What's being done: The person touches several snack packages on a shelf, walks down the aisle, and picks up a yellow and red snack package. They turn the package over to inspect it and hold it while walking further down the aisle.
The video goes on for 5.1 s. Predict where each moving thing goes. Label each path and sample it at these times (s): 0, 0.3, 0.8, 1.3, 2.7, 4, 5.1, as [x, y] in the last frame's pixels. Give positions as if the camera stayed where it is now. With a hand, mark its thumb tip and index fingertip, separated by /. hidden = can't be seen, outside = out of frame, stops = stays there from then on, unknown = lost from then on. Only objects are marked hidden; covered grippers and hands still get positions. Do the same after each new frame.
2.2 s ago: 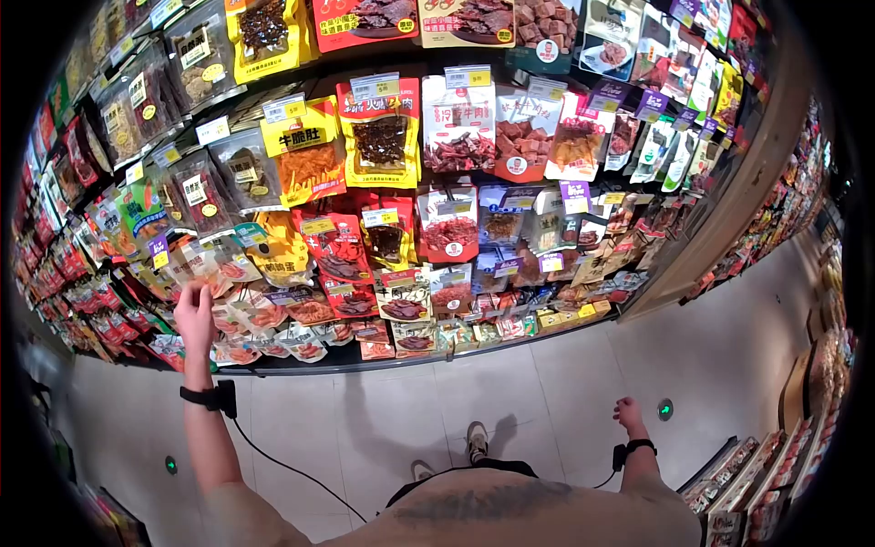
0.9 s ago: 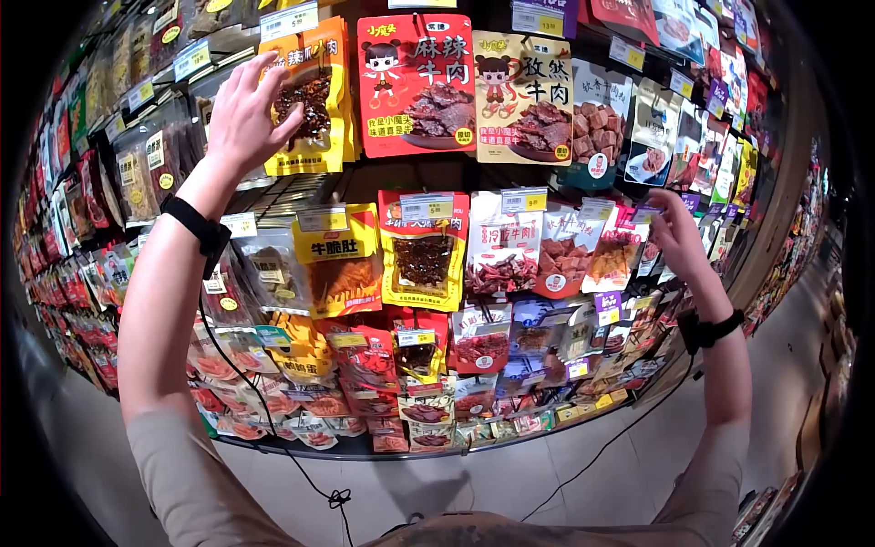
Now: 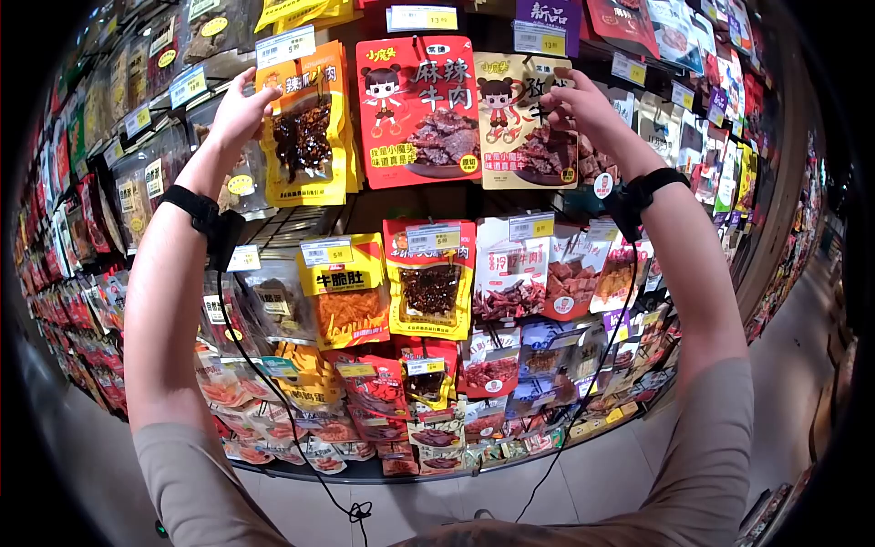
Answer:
left hand: [278, 85]/[260, 69] [293, 66]/[289, 67] [299, 64]/[302, 66] [294, 64]/[302, 63] [300, 66]/[302, 59] [308, 72]/[307, 65] [308, 77]/[307, 64]
right hand: [554, 85]/[554, 72] [548, 72]/[547, 55] [529, 67]/[520, 59] [526, 68]/[523, 62] [528, 80]/[522, 66] stops

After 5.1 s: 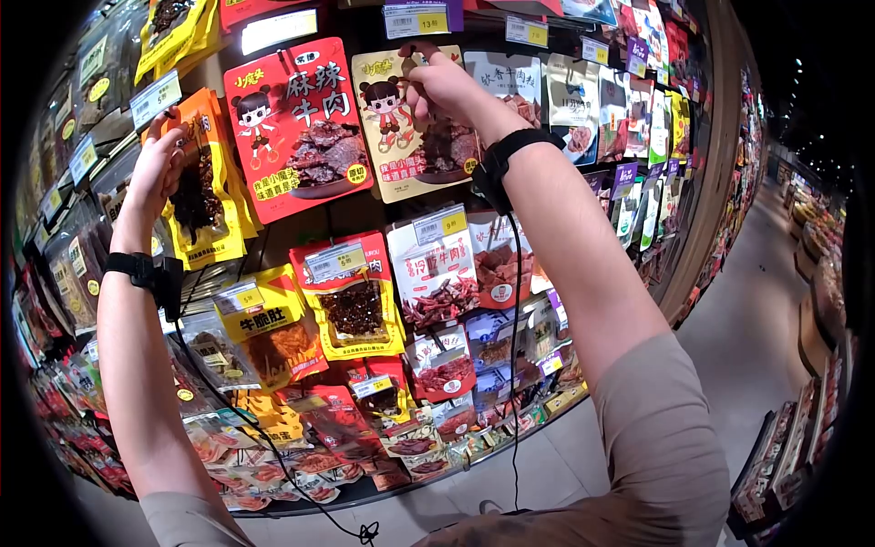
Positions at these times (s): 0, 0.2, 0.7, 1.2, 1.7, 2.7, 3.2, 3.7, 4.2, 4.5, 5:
right hand: [413, 72]/[402, 55] [413, 72]/[402, 55] [413, 70]/[402, 56] [414, 68]/[403, 53] [417, 71]/[406, 52] [416, 70]/[407, 52] [416, 69]/[403, 49] [419, 69]/[406, 49] [417, 67]/[409, 51] [423, 64]/[414, 47] [432, 63]/[430, 55]

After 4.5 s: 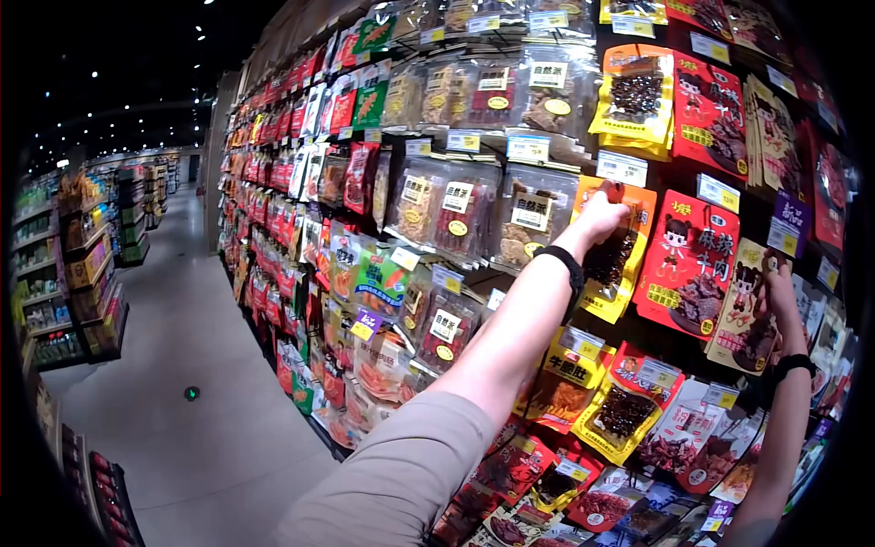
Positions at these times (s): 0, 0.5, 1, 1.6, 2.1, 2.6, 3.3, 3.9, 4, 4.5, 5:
left hand: [627, 208]/[619, 188] [626, 211]/[616, 187] [630, 206]/[619, 181] [631, 205]/[620, 181] [634, 210]/[625, 188] [630, 207]/[621, 183] [602, 202]/[609, 192] [586, 367]/[588, 360] [582, 450]/[574, 450] outside [583, 390]/[588, 363]
right hand: [768, 267]/[767, 248] [774, 271]/[774, 261] [793, 358]/[793, 366] unknown

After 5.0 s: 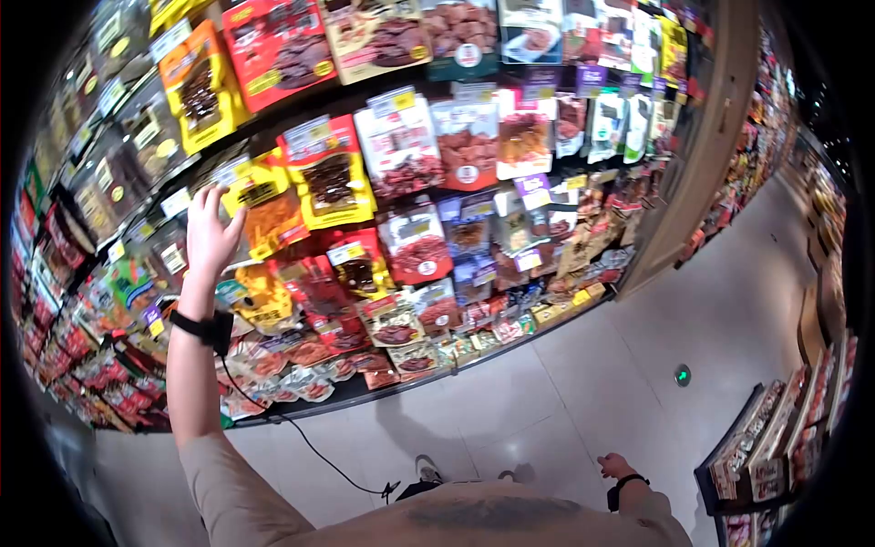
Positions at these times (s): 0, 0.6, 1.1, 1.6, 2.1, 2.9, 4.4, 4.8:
left hand: [237, 204]/[223, 185] [197, 200]/[180, 183] [196, 199]/[181, 188] [202, 200]/[184, 189] [201, 206]/[183, 193] stops
right hand: [599, 456]/[603, 462] [536, 453]/[544, 456] [498, 279]/[506, 270] [325, 143]/[328, 122] [271, 154]/[281, 118] [268, 165]/[286, 127] [334, 248]/[334, 227] [481, 375]/[494, 370]

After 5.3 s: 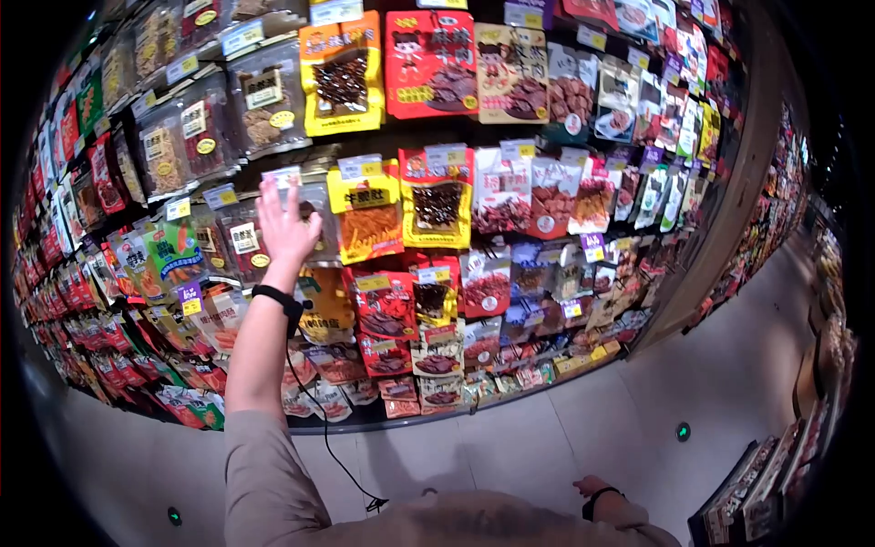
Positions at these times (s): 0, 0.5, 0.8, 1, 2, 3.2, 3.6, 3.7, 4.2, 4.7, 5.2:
left hand: [312, 209]/[292, 170] [339, 518]/[333, 514] outside outside outside outside outside outside [159, 520]/[167, 527] [132, 512]/[139, 517] [140, 518]/[143, 523]
right hand: [572, 481]/[580, 487] [610, 512]/[614, 516] [593, 499]/[599, 504] [557, 483]/[563, 484] [424, 520]/[438, 517] [255, 435]/[265, 432] [213, 434]/[221, 432] [202, 425]/[208, 422] [177, 432]/[184, 432] [145, 404]/[151, 403] [123, 401]/[127, 402]

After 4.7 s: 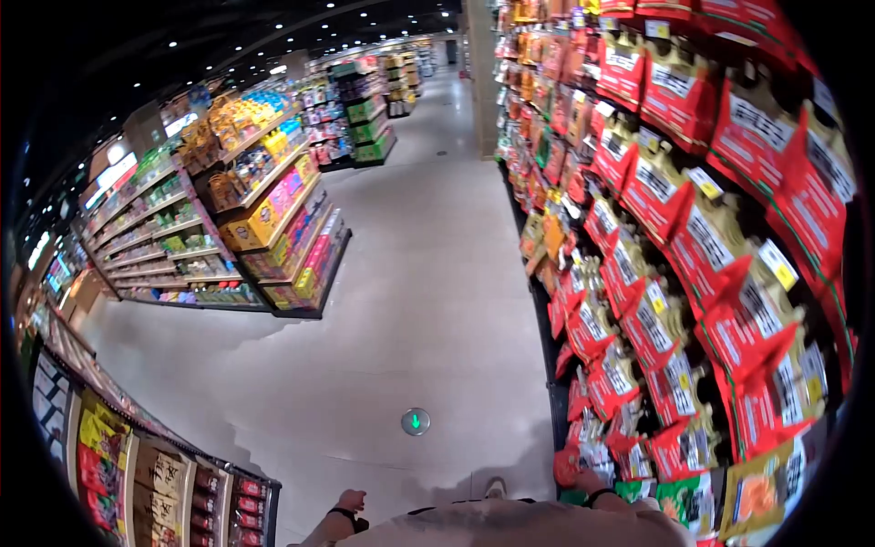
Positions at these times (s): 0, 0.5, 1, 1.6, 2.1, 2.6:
left hand: [367, 490]/[365, 496] [366, 486]/[362, 486] [355, 350]/[352, 348] [385, 303]/[382, 312] [393, 287]/[393, 293] unknown
right hand: [570, 474]/[574, 476] [557, 389]/[558, 396] [538, 339]/[544, 346] [538, 319]/[541, 323] [521, 235]/[523, 243] unknown

